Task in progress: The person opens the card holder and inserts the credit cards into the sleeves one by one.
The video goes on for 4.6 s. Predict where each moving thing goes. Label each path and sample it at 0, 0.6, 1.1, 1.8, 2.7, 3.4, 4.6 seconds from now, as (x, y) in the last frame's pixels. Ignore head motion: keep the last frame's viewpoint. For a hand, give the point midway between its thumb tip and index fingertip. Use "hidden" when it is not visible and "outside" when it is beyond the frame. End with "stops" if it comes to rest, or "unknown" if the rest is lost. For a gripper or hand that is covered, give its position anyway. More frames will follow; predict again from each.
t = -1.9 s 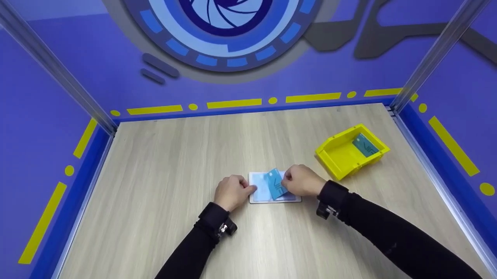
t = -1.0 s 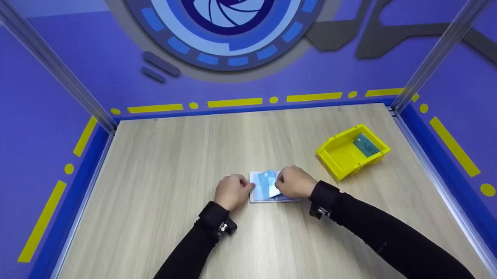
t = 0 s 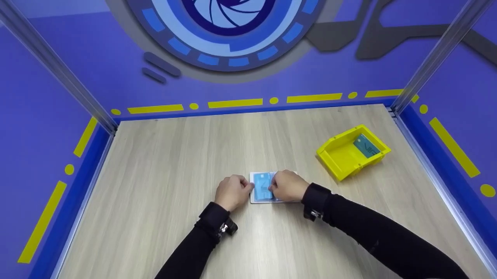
right hand: (275, 194) (285, 178) (292, 177) (291, 178) (288, 172) (276, 171) (263, 176)

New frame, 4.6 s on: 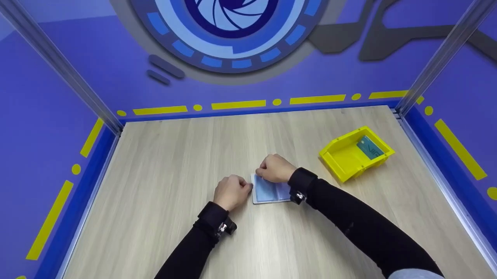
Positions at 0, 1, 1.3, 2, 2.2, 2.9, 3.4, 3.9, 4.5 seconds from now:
teal credit card: (370, 147) (370, 147) (370, 147) (369, 148) (369, 147) (370, 147) (371, 142) (366, 140) (347, 136)
right hand: (265, 177) (294, 168) (321, 147) (371, 143) (377, 147) (382, 148) (385, 145) (374, 140) (357, 139)

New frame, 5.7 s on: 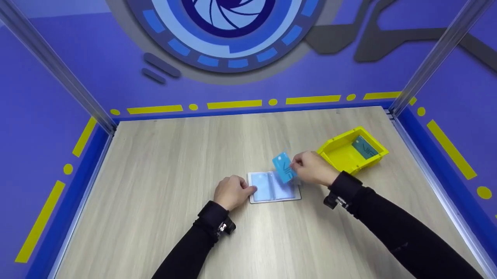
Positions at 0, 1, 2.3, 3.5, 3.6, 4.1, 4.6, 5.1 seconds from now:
teal credit card: (284, 167) (278, 182) (268, 184) (261, 186) stops
right hand: (294, 171) (288, 184) (279, 187) (275, 189) (273, 190) (278, 179) (294, 182) (299, 186)

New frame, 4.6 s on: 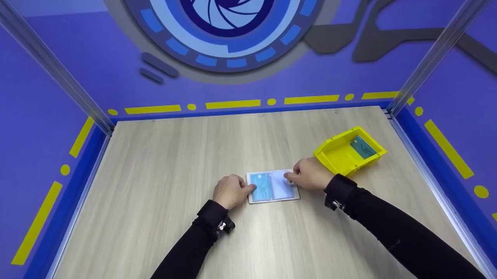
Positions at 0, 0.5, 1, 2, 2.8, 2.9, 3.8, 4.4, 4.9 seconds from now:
left hand: (253, 192) (253, 193) (253, 193) (250, 186) (244, 182) (243, 181) (250, 185) (257, 188) (256, 190)
right hand: (292, 182) (298, 186) (309, 184) (294, 169) (261, 180) (259, 181) (266, 189) (276, 182) (276, 181)

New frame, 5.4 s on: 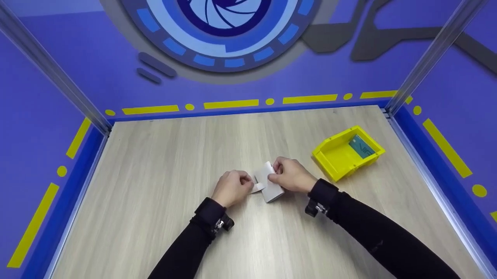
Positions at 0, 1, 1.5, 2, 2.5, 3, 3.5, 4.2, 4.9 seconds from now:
right hand: (275, 177) (267, 180) (265, 182) (286, 186) (283, 187) (281, 192) (279, 194) (285, 183) (277, 184)

